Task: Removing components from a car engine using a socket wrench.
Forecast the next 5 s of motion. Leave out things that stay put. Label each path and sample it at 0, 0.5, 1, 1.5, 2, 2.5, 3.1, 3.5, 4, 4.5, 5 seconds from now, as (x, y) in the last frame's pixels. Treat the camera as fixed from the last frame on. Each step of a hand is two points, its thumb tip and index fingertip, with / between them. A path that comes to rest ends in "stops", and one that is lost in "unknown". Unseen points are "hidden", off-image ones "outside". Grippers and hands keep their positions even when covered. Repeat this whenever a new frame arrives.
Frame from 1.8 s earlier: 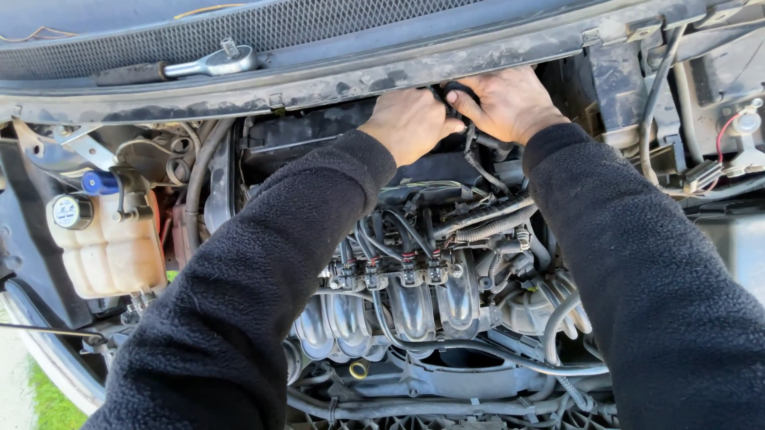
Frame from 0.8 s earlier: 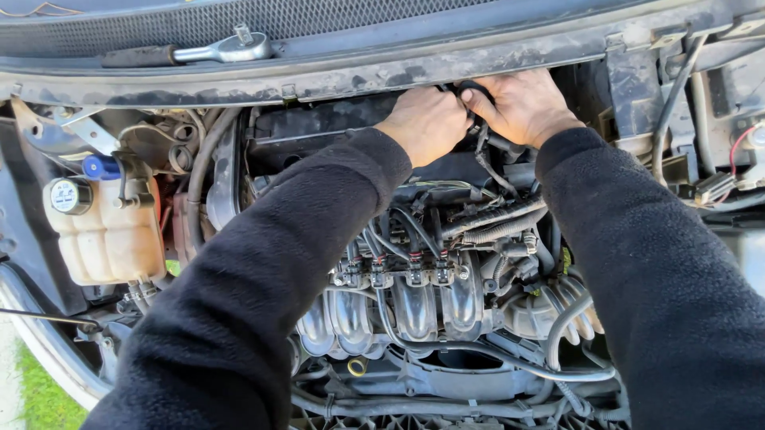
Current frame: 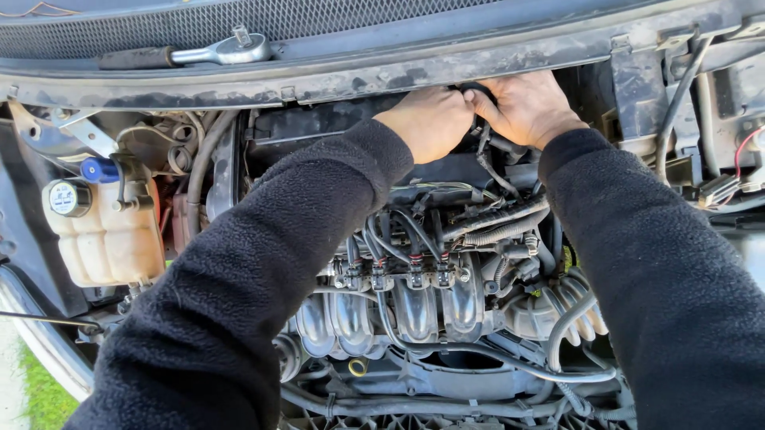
left hand: (454, 123)/(452, 116) (452, 145)/(442, 129) (463, 126)/(459, 97) (455, 140)/(444, 104) (474, 118)/(448, 122) (453, 119)/(452, 89) (454, 118)/(453, 103) (467, 112)/(452, 104) (472, 124)/(443, 117) (451, 138)/(459, 127) (464, 143)/(446, 131)

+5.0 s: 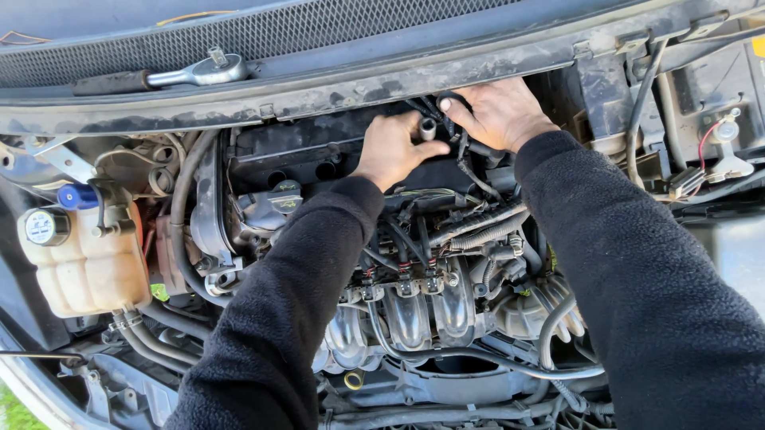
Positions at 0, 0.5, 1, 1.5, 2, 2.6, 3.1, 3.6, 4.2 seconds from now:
left hand: (441, 151)/(422, 140) (431, 153)/(436, 141) (440, 153)/(428, 136) (443, 151)/(429, 144) (433, 151)/(436, 141) (443, 154)/(438, 134) (448, 150)/(424, 138) (433, 151)/(429, 141) (432, 151)/(431, 140)
right hand: (449, 104)/(455, 94) (448, 102)/(461, 97) (449, 105)/(454, 92) (450, 104)/(461, 100) (449, 102)/(463, 103) (449, 102)/(461, 102) (448, 104)/(461, 99) (447, 103)/(463, 102) (448, 103)/(466, 106)

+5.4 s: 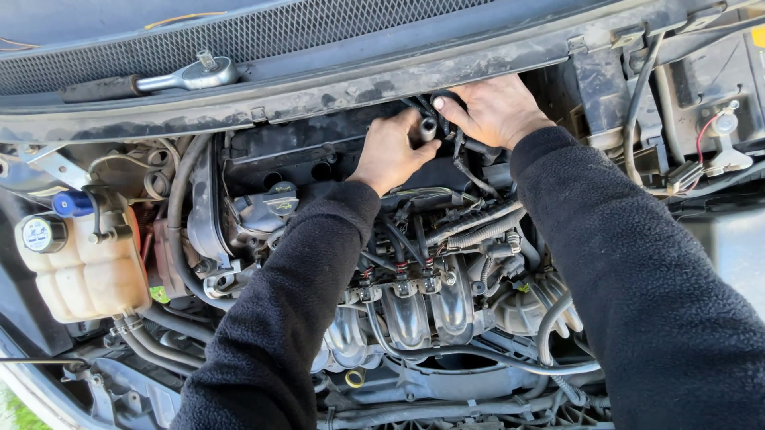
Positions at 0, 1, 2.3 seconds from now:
metal socket extension with spark plug socket: (427, 128) (426, 134) (380, 155)
left hand: (431, 146)/(420, 137) (432, 151)/(432, 135) (386, 154)/(362, 149)

